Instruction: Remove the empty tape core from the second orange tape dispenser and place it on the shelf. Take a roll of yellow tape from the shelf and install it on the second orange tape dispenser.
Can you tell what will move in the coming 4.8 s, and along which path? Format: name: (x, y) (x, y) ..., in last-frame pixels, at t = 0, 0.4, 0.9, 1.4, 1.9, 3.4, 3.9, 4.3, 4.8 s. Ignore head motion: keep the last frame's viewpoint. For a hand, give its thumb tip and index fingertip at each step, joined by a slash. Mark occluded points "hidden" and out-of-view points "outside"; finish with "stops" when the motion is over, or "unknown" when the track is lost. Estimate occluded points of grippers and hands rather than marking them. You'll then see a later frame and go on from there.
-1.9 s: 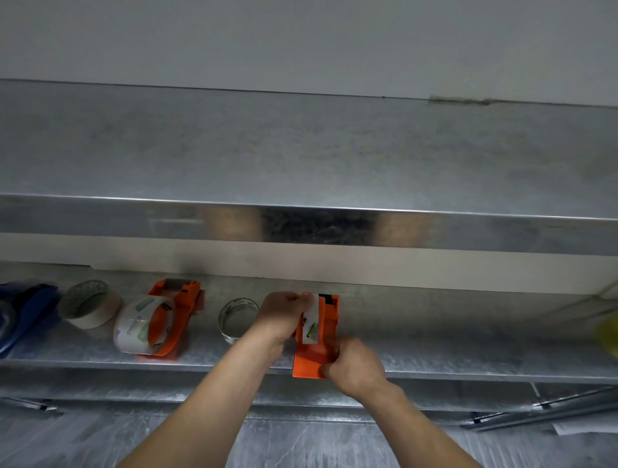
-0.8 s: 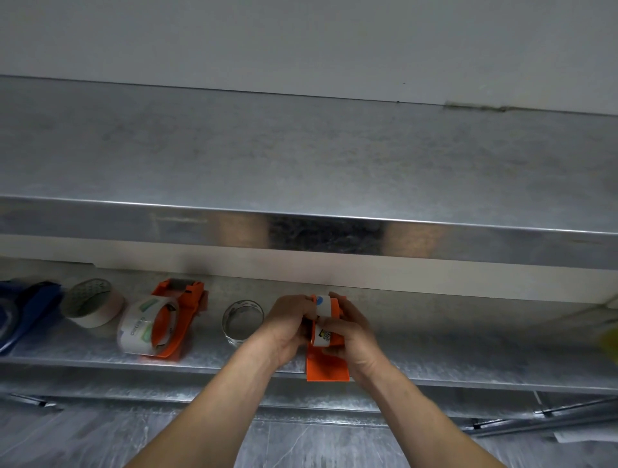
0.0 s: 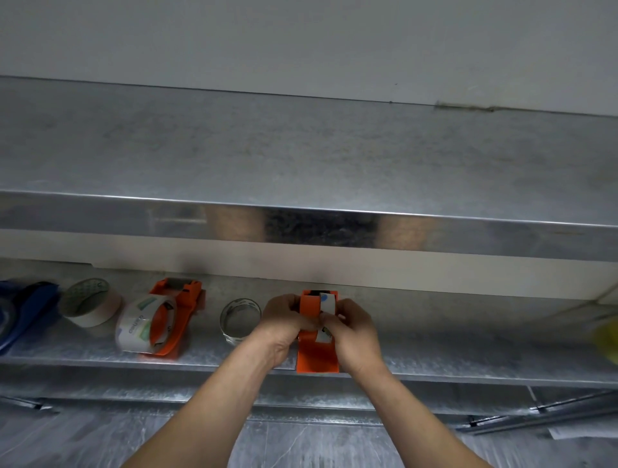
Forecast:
empty white tape core: (326, 317) (386, 307) (394, 324) stops
left hand: (318, 331)/(320, 311) (314, 327)/(313, 313) (308, 325)/(313, 314) (307, 323)/(310, 314) (306, 320)/(310, 316) (363, 315)/(331, 283) outside/(569, 362) outside outside
right hand: (324, 315)/(326, 322) (381, 321)/(388, 328) (386, 343)/(386, 329) (319, 366)/(325, 359) (315, 363)/(318, 351) (419, 374)/(464, 332) outside outside outside

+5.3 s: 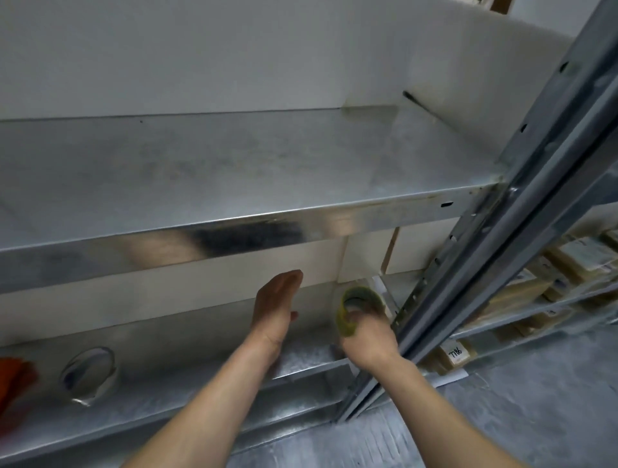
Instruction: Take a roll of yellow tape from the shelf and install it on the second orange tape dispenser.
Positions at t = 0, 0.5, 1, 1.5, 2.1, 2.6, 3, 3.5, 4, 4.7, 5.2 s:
orange tape dispenser: (12, 383) (12, 383) (12, 383) (12, 383) (12, 383) (12, 383) (12, 383) (12, 383) (12, 383) outside outside
yellow tape roll: (358, 308) (333, 312) (285, 290) (234, 330) (138, 379) (134, 336) (106, 343) (56, 370) (58, 370) (14, 387) outside
left hand: (298, 272)/(304, 268) (309, 283)/(310, 278) (284, 295)/(287, 282) (191, 352)/(192, 350) (0, 452)/(7, 449) outside outside outside outside outside outside
right hand: (342, 338)/(342, 331) (325, 297)/(327, 305) (301, 281)/(297, 261) (198, 364)/(191, 365) (56, 458)/(23, 458) (70, 381)/(63, 381) (23, 380)/(11, 394) outside outside outside outside

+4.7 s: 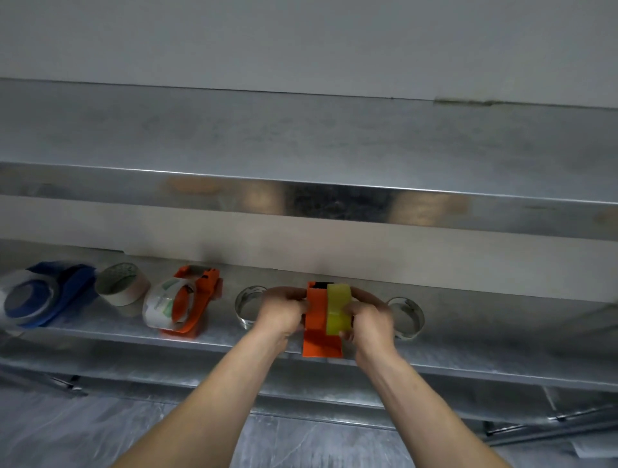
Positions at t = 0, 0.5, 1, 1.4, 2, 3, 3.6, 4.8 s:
orange tape dispenser: (322, 320) (320, 315) (323, 318) (324, 317) (324, 316) (323, 315) (342, 302) (320, 319)
yellow tape roll: (338, 309) (315, 297) (322, 309) (320, 322) (320, 322) (319, 322) (309, 305) (318, 292)
left hand: (308, 309)/(313, 296) (301, 292)/(309, 285) (314, 295)/(315, 297) (314, 299)/(313, 309) (317, 302)/(317, 312) (321, 298)/(319, 314) (297, 280)/(306, 287) (299, 275)/(312, 282)
right hand: (348, 310)/(344, 286) (322, 306)/(313, 305) (329, 304)/(334, 322) (328, 303)/(321, 327) (324, 304)/(321, 323) (324, 295)/(315, 320) (343, 290)/(322, 293) (318, 328)/(330, 311)

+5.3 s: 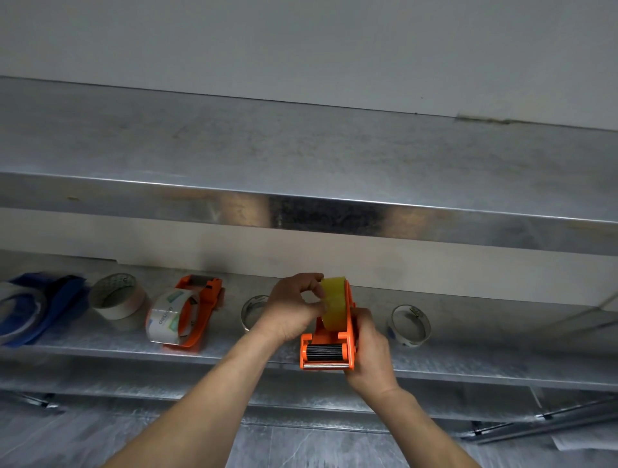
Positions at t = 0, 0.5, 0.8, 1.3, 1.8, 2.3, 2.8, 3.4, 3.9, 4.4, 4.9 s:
orange tape dispenser: (330, 331) (330, 328) (330, 328) (328, 322) (325, 319) (324, 316) (325, 312) (333, 310) (334, 310) (338, 311) (331, 311)
yellow tape roll: (334, 303) (333, 302) (334, 304) (334, 297) (334, 295) (334, 292) stops
left hand: (327, 307)/(326, 298) (327, 296)/(325, 297) (326, 299)/(327, 298) (327, 295)/(333, 282) (332, 295)/(333, 288) (327, 291)/(330, 291) (328, 281)/(325, 285) (325, 278)/(324, 282) (328, 281)/(330, 283) (328, 275)/(331, 280) (336, 267)/(339, 275)
right hand: (331, 342)/(344, 321) (331, 338)/(342, 319) (332, 335)/(334, 331) (340, 324)/(332, 320) (324, 326)/(328, 316) (324, 319)/(328, 311) (326, 322)/(327, 315) (321, 321)/(329, 306) (321, 319)/(329, 305) (328, 322)/(331, 310) (325, 318)/(329, 313)

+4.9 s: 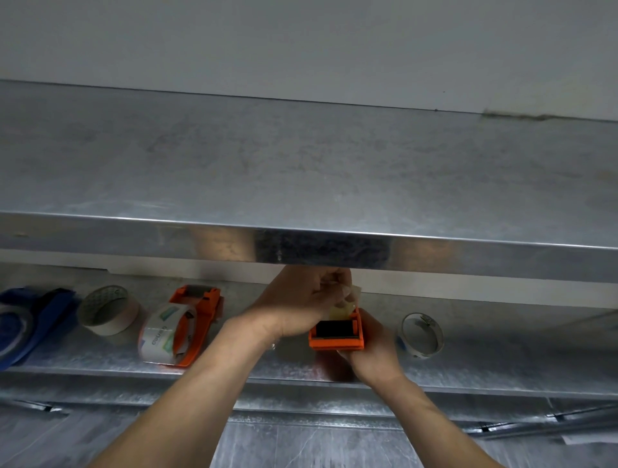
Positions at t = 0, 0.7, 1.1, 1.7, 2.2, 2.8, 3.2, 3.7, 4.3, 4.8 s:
orange tape dispenser: (338, 326) (349, 325) (337, 330) (341, 331) (343, 336) (345, 334) (354, 318) (348, 316) (342, 315) (351, 310)
yellow tape roll: (342, 306) (343, 303) (342, 310) (342, 313) (341, 318) hidden hidden hidden hidden (328, 327)
left hand: (344, 285)/(348, 294) (340, 280)/(343, 290) (347, 286)/(352, 294) (341, 295)/(345, 301) (338, 301)/(342, 306) (349, 317)/(352, 313) (362, 327)/(367, 326) (351, 326)/(346, 323) (346, 316)/(346, 318) (312, 287)/(308, 277)
right hand: (331, 333)/(335, 330) (347, 354)/(343, 333) (337, 340)/(335, 336) (344, 353)/(338, 342) (349, 361)/(340, 345) (341, 361)/(340, 349) (355, 344)/(348, 338) (359, 334)/(360, 330) (349, 299)/(336, 322) (369, 289)/(352, 320)

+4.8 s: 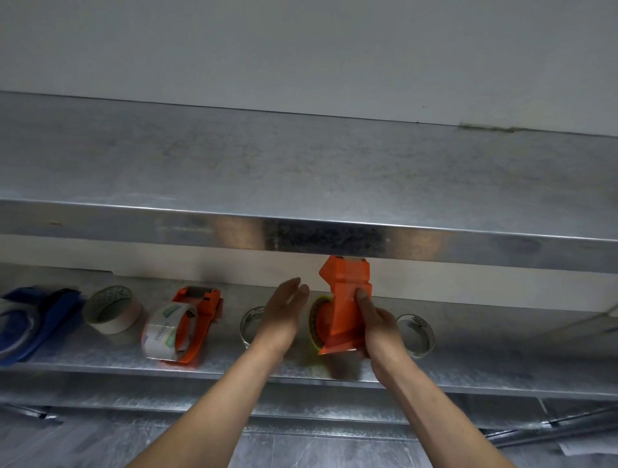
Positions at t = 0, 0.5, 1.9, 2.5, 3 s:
orange tape dispenser: (344, 307) (345, 311) (332, 333) stops
yellow tape roll: (323, 323) (330, 331) (329, 344) stops
left hand: (307, 285)/(304, 277) (318, 325)/(321, 309) (328, 339)/(322, 316) stops
right hand: (361, 287)/(345, 317) (369, 290)/(365, 285) (334, 332)/(328, 334) (348, 336)/(355, 319) (348, 338)/(359, 315)

